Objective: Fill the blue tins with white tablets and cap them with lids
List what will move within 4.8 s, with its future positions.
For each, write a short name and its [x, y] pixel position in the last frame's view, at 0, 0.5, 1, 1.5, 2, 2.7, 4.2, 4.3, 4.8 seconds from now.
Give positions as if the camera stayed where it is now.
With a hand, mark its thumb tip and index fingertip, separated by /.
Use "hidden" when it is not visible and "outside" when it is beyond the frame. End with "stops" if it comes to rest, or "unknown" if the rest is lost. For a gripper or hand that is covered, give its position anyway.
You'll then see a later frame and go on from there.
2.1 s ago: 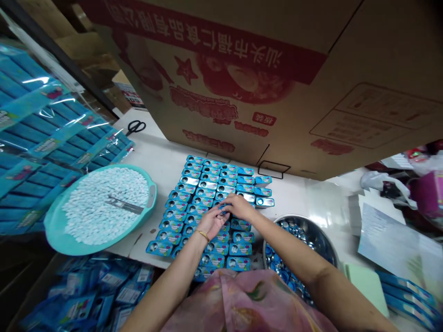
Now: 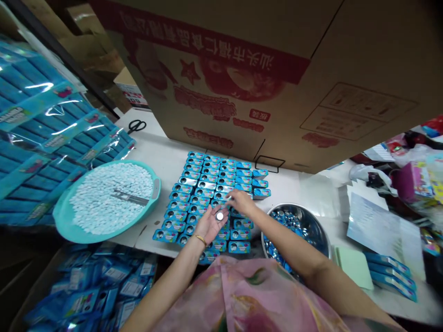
handful of blue round lids: hidden hidden hidden hidden [268, 244] [204, 250] [196, 233] [198, 232] [199, 244]
left hand: [213, 206]/[222, 206] [210, 217]/[215, 214] [216, 225]/[221, 220] [243, 232]/[246, 229] [260, 232]/[269, 236] [207, 229]/[209, 236] [204, 222]/[206, 216] [206, 221]/[208, 216] [209, 232]/[210, 224]

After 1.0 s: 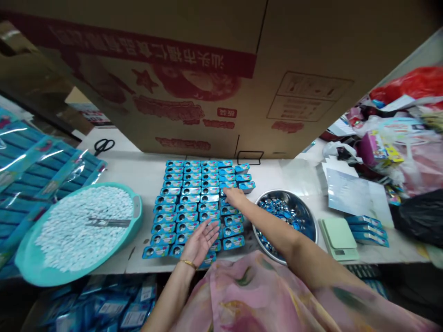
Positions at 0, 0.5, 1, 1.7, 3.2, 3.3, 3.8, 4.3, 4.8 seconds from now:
handful of blue round lids: hidden hidden [258, 230] [196, 252] [186, 237] [188, 236] [190, 247] [184, 261] [194, 251]
left hand: [205, 224]/[210, 219] [233, 225]/[235, 222] [249, 221]/[258, 223] [196, 231]/[199, 237] [192, 224]/[194, 219] [194, 223]/[196, 218] [198, 233]/[199, 226] [195, 245]/[195, 237] [201, 236]/[200, 231]
right hand: [232, 198]/[231, 192] [268, 223]/[268, 213] [260, 233]/[254, 224] [198, 246]/[188, 242] [226, 207]/[225, 200] [225, 205]/[224, 197] [221, 207]/[224, 203] [220, 206]/[223, 202] [218, 215]/[219, 208]

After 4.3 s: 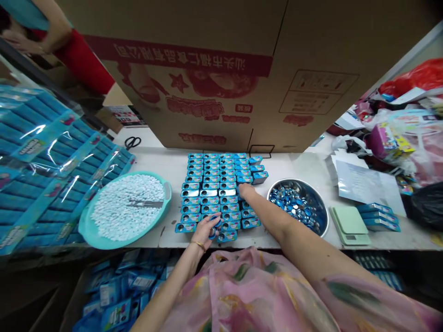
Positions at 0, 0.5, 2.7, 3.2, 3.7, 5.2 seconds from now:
handful of blue round lids: [213, 231] [220, 225] [216, 224] [224, 226] [228, 226] [219, 225]
left hand: [221, 218]/[220, 214] [225, 213]/[223, 210] [216, 212]/[219, 211] [224, 217]/[227, 216] [229, 220]/[230, 215] [222, 220]/[222, 215]

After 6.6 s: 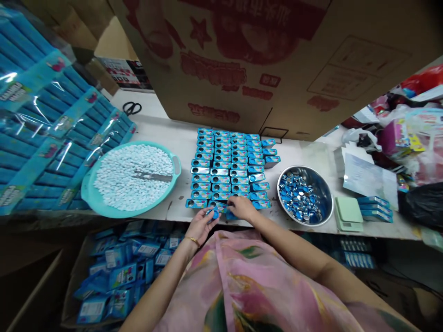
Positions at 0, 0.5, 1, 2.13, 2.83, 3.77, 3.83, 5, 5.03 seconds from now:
handful of blue round lids: [211, 215] [207, 213] [211, 216] [215, 207] [225, 209] [216, 203] [217, 203] hidden hidden
left hand: [214, 212]/[212, 208] [210, 207]/[211, 204] [217, 207]/[213, 207] [217, 203]/[218, 198] [226, 205]/[228, 199] [212, 197]/[216, 195] [211, 195]/[217, 194] [209, 202]/[212, 199] [209, 202]/[212, 198]
right hand: [227, 210]/[225, 205] [239, 200]/[236, 198] unknown

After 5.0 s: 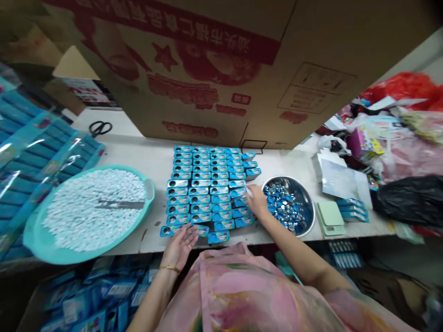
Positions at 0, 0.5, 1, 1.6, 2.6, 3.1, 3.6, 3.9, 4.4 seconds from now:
handful of blue round lids: hidden [275, 207] [242, 201] [204, 209] [173, 252] [165, 262] [169, 257] [177, 233] [186, 213]
left hand: [189, 229]/[192, 224] [205, 220]/[207, 217] [224, 198]/[234, 199] [199, 200]/[203, 197] [169, 242]/[173, 237] [161, 251]/[165, 245] [166, 244]/[170, 239] [175, 222]/[180, 217] [182, 202]/[186, 198]
right hand: [248, 195]/[249, 187] [271, 207]/[272, 203] [240, 204]/[238, 198] [216, 203]/[209, 200] [198, 227]/[193, 229] [188, 226]/[184, 222] [221, 236]/[219, 239] [217, 196]/[216, 195] unknown

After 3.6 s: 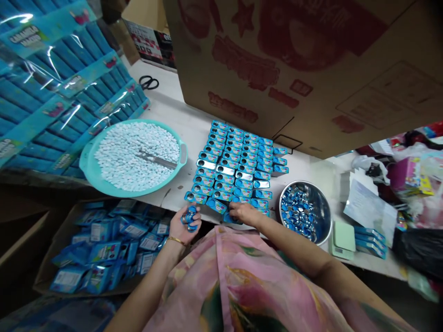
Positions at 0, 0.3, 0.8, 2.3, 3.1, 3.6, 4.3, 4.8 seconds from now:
handful of blue round lids: [190, 219] [202, 201] [213, 186] [222, 176] [223, 170] [225, 170] [230, 170] [226, 170]
left hand: [189, 207]/[194, 204] [202, 190]/[207, 187] [212, 175]/[216, 172] [221, 166]/[223, 165] [222, 162]/[224, 162] [226, 161]/[227, 160] [232, 158]/[233, 161] [228, 160]/[230, 162]
right hand: [236, 217]/[233, 219] [242, 180]/[240, 178] unknown

